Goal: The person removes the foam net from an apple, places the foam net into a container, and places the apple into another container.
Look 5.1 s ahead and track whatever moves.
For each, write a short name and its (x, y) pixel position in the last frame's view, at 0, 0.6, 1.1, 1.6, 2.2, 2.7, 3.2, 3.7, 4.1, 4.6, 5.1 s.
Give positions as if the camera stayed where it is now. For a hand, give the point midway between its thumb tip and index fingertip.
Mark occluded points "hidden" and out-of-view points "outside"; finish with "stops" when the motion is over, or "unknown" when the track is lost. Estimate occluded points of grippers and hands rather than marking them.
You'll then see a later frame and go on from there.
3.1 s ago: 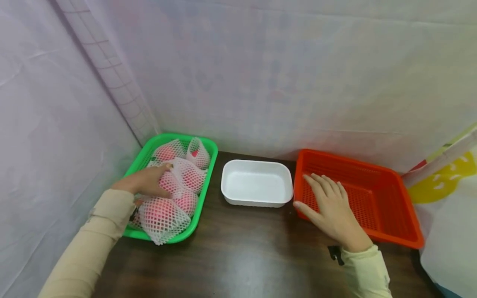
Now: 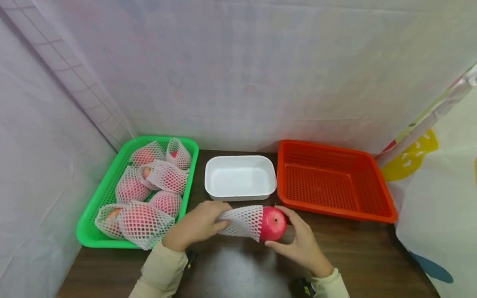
red apple: (271, 223) (291, 224) (295, 223) (296, 219) (304, 156) (295, 162) (293, 167) stops
white foam net: (242, 223) (250, 177) (249, 175) (245, 174) stops
left hand: (230, 217) (241, 177) (244, 174) (233, 226) (220, 236) (217, 239) (216, 238) (220, 234) (218, 235) (176, 210) (147, 221)
right hand: (268, 223) (290, 226) (294, 225) (297, 219) (304, 158) (295, 163) (297, 160) (290, 202) (289, 218) (284, 221) (280, 224)

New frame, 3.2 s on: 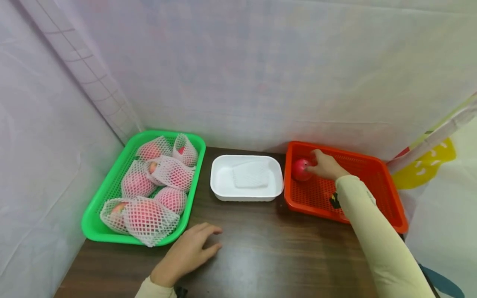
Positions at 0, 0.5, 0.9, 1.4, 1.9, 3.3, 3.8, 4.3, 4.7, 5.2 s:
red apple: (145, 217) (145, 217) (145, 217) (145, 217) (149, 219) (216, 237) (237, 236) (249, 245) (262, 243) (304, 232)
white foam net: (150, 220) (150, 220) (150, 220) (150, 220) (155, 223) (223, 239) (244, 239) (253, 245) (252, 246) (241, 203)
left hand: (220, 238) (225, 235) (222, 236) (182, 209) (152, 219) (217, 233) (238, 234) (248, 243) (237, 243) (226, 197)
right hand: (305, 162) (298, 206) (295, 223) (290, 226) (286, 228) (283, 236) (250, 241) (252, 242) (264, 239) (305, 229)

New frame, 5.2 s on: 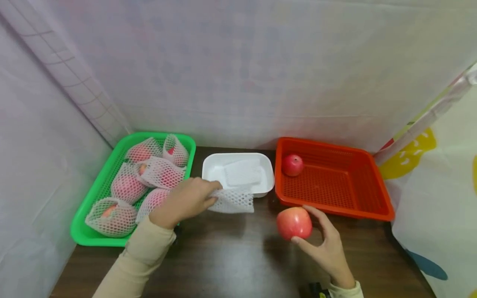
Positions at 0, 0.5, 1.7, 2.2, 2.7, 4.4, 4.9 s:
red apple: (294, 224) (292, 226) (325, 164) (314, 167) stops
white foam net: (232, 199) (235, 179) (225, 179) stops
red apple: (116, 218) (116, 218) (116, 218) (116, 218) (116, 218) (121, 210) (168, 217)
white foam net: (112, 218) (112, 218) (112, 218) (112, 218) (112, 218) (124, 211) (171, 218)
left hand: (217, 195) (218, 178) (207, 249) (201, 250) (203, 240) (126, 209) (175, 217)
right hand: (295, 222) (293, 224) (320, 164) (311, 160) (310, 183) (298, 221) (295, 223)

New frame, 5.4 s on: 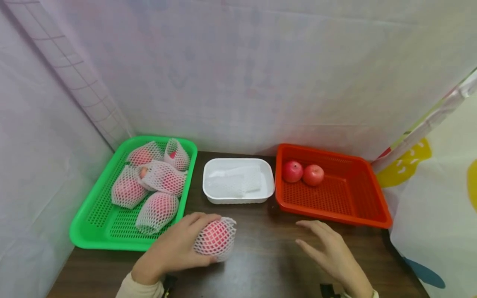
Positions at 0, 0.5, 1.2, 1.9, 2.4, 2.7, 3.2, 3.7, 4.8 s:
red apple: (212, 237) (227, 242) (250, 242) (284, 234) (287, 235) (285, 234) (306, 211) (339, 174) (333, 178)
white foam net: (216, 238) (229, 244) (238, 242) (235, 169) (231, 167) (227, 166) stops
left hand: (217, 236) (232, 239) (235, 236) (224, 165) (224, 164) (223, 211) (213, 266) (216, 269) (217, 252)
right hand: (293, 232) (247, 243) (248, 243) (281, 233) (284, 235) (282, 233) (303, 211) (335, 175) (293, 225)

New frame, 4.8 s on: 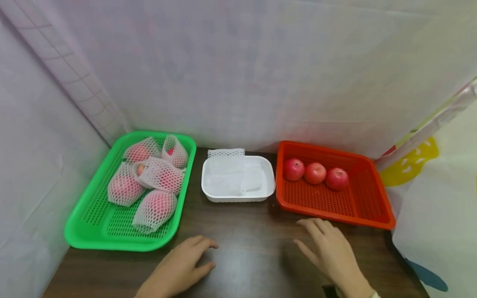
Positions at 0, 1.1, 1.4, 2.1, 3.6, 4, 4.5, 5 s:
red apple: hidden (127, 186) (134, 186) (136, 177) (236, 257) (247, 257) (265, 246) (284, 242)
white foam net: (126, 185) (128, 186) (134, 187) (144, 175) (240, 257) (251, 260) (248, 248) (254, 167)
left hand: (215, 254) (129, 179) (135, 184) (139, 177) (236, 256) (244, 255) (226, 243) (234, 171)
right hand: (294, 227) (278, 243) (278, 245) (275, 244) (248, 249) (246, 257) (263, 243) (281, 240)

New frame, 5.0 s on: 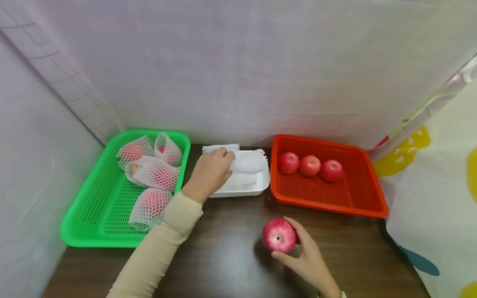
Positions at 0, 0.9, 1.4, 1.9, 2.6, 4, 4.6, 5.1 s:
red apple: (279, 236) (280, 232) (313, 205) (342, 188) stops
white foam net: (248, 162) (249, 177) stops
red apple: (155, 204) (155, 204) (155, 204) (155, 204) (155, 204) (156, 201) (155, 200) (218, 234)
white foam net: (150, 209) (150, 209) (150, 209) (150, 209) (150, 209) (158, 201) (158, 199) (223, 233)
left hand: (228, 167) (230, 185) (208, 240) (210, 244) (212, 244) (157, 199) (157, 196) (222, 234)
right hand: (276, 234) (278, 232) (310, 204) (341, 189) (326, 198) (285, 226) (282, 225) (274, 234)

